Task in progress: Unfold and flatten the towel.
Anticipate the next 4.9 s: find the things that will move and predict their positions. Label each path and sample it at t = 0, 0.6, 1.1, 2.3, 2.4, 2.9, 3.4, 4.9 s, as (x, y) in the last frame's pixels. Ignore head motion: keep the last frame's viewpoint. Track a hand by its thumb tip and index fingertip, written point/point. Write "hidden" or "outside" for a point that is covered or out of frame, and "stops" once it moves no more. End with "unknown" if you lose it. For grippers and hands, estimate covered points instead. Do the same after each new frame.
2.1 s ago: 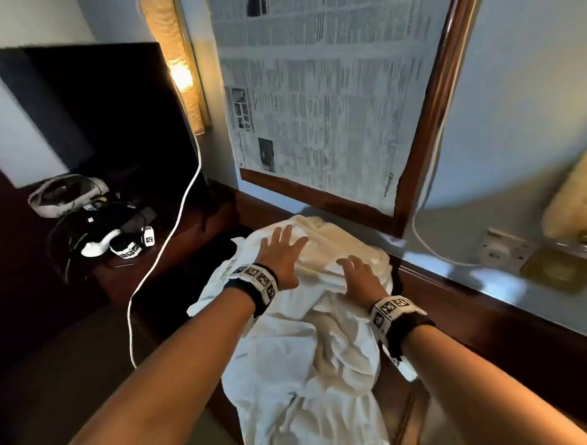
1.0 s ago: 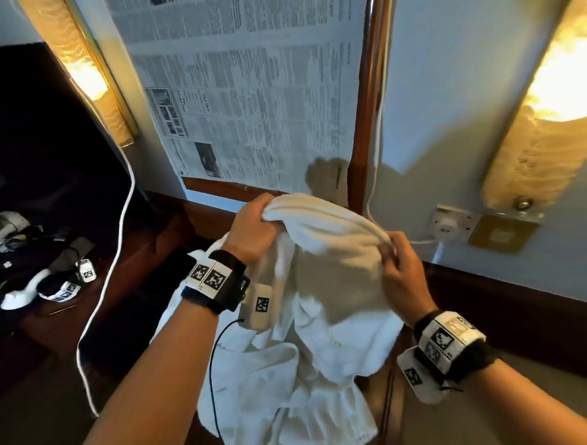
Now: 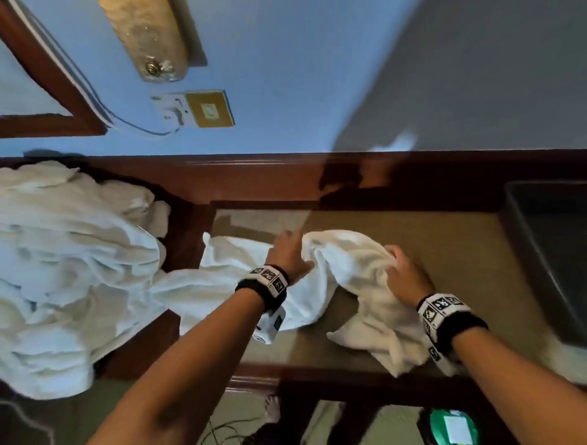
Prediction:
white towel: (326, 280) (311, 280) (310, 270) (315, 272) (312, 274) (296, 272) (296, 263) (305, 265)
left hand: (313, 264)/(305, 235) (294, 250)/(296, 254) (267, 245)/(274, 246) (238, 249)/(233, 257) (247, 236)/(242, 245) (235, 230)/(234, 239) (233, 181)/(241, 200) (295, 192)/(296, 197)
right hand: (390, 269)/(385, 253) (319, 280)/(318, 248) (351, 222)/(346, 220) (367, 207)/(352, 204) (352, 221)/(346, 204) (319, 211)/(321, 219) (328, 179)/(335, 202) (311, 251)/(338, 233)

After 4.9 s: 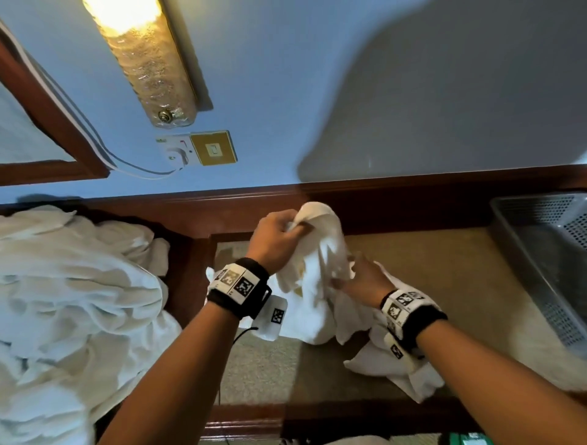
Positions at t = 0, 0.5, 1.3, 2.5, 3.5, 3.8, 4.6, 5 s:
white towel: (321, 294) (331, 295) (363, 275) (381, 289) (320, 300) (323, 297) (333, 288) (329, 277)
left hand: (310, 224)/(310, 228) (312, 255)/(320, 210) (352, 220)/(348, 220) (390, 252)/(393, 237) (311, 242)/(306, 246) (312, 237)/(313, 238) (335, 219)/(338, 215) (364, 154)/(352, 162)
right hand: (324, 279)/(346, 258) (342, 252)/(328, 245) (376, 205)/(367, 200) (399, 228)/(387, 227) (319, 236)/(318, 246) (319, 241)/(319, 237) (343, 218)/(339, 215) (345, 176)/(359, 182)

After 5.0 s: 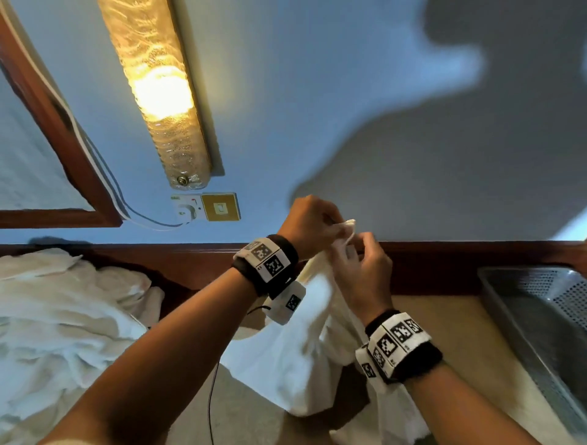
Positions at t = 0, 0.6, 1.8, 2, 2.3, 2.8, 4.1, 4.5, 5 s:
white towel: (316, 339) (323, 315) (299, 348) (314, 358) (305, 352) (310, 356) (308, 355) (294, 354) (284, 349)
left hand: (351, 225)/(341, 231) (261, 180)/(257, 188) (254, 332)/(250, 316) (321, 333)/(309, 315) (273, 319)/(263, 327) (304, 320)/(286, 319) (333, 338)/(333, 335) (253, 309)/(251, 322) (195, 268)/(193, 271)
right hand: (335, 243)/(347, 249) (354, 277)/(356, 282) (346, 318)/(338, 316) (323, 313)/(317, 318) (370, 354)/(374, 364) (353, 363)/(353, 348) (336, 345)/(333, 331) (342, 334)/(344, 336) (384, 294)/(386, 300)

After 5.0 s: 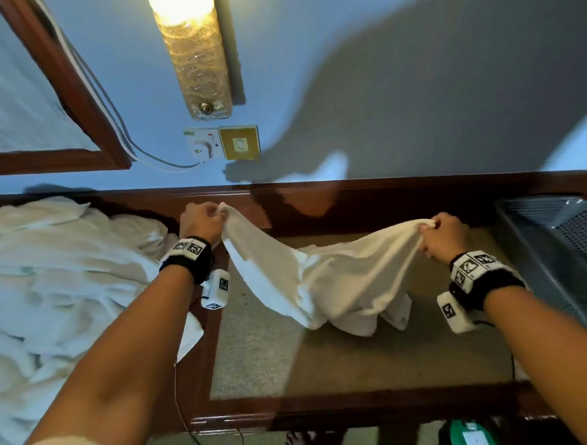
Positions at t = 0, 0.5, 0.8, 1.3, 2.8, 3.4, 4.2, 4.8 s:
white towel: (326, 280) (379, 227) (446, 277) (466, 360) (339, 301) (335, 291) (336, 304) (344, 307)
left hand: (227, 207)/(223, 211) (134, 128)/(131, 130) (8, 155)/(3, 130) outside (293, 246)/(291, 240) (300, 239)/(293, 224) (383, 273)/(365, 253) (384, 273)/(367, 253)
right hand: (423, 225)/(425, 229) outside outside outside (353, 241)/(351, 239) (353, 232)/(359, 229) (411, 232)/(416, 233) (432, 242)/(440, 259)

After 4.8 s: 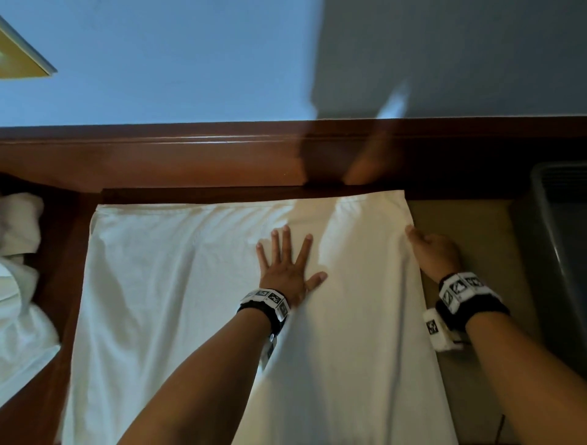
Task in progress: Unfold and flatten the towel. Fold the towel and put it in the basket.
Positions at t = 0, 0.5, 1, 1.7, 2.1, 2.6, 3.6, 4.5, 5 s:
white towel: (257, 321) (256, 341) (257, 358) (270, 368) (276, 365) (213, 387) (224, 391) (206, 407) (218, 410)
left hand: (325, 272)/(308, 236) (323, 276)/(307, 243) (359, 413)/(343, 366) (323, 410)/(321, 377) (108, 440)/(76, 429) outside outside outside outside/(55, 441)
right hand: (408, 229)/(414, 256) (431, 362)/(449, 395) (467, 421)/(474, 430) (370, 431)/(384, 384) (220, 435)/(233, 384) (149, 426)/(167, 379) (156, 433)/(165, 388) outside/(163, 409) outside/(164, 408)

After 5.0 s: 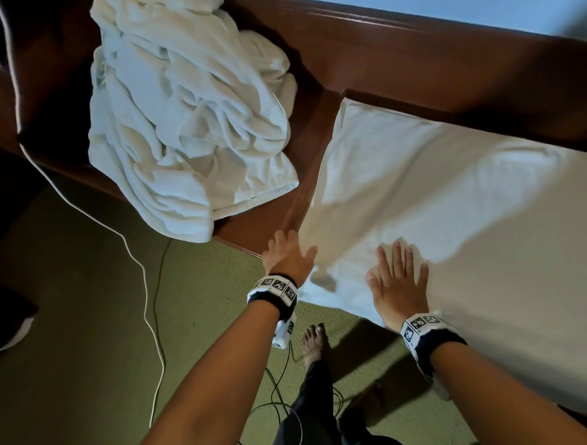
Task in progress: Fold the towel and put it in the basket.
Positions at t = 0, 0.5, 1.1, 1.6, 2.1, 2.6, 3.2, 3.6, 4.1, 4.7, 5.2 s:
white towel: (454, 252) (447, 248) (417, 235) (408, 230) (407, 230) (403, 242) (411, 237) (425, 232) (444, 228) (445, 222) (442, 217)
left hand: (311, 245)/(294, 239) (281, 266)/(280, 268) (282, 265)/(275, 270) (270, 270)/(273, 265) (287, 300)/(289, 296) (267, 297)/(266, 294) (273, 285)/(261, 291) (298, 240)/(292, 245) (303, 226)/(300, 237) (318, 208)/(306, 212) (317, 193)/(309, 195)
right hand: (375, 273)/(383, 247) (346, 255)/(339, 243) (303, 241)/(303, 251) (286, 248)/(296, 253) (301, 268)/(302, 274) (275, 274)/(289, 275) (281, 255)/(278, 249) (345, 229)/(360, 206) (359, 219)/(379, 197) (368, 208)/(389, 190) (368, 206)/(389, 190)

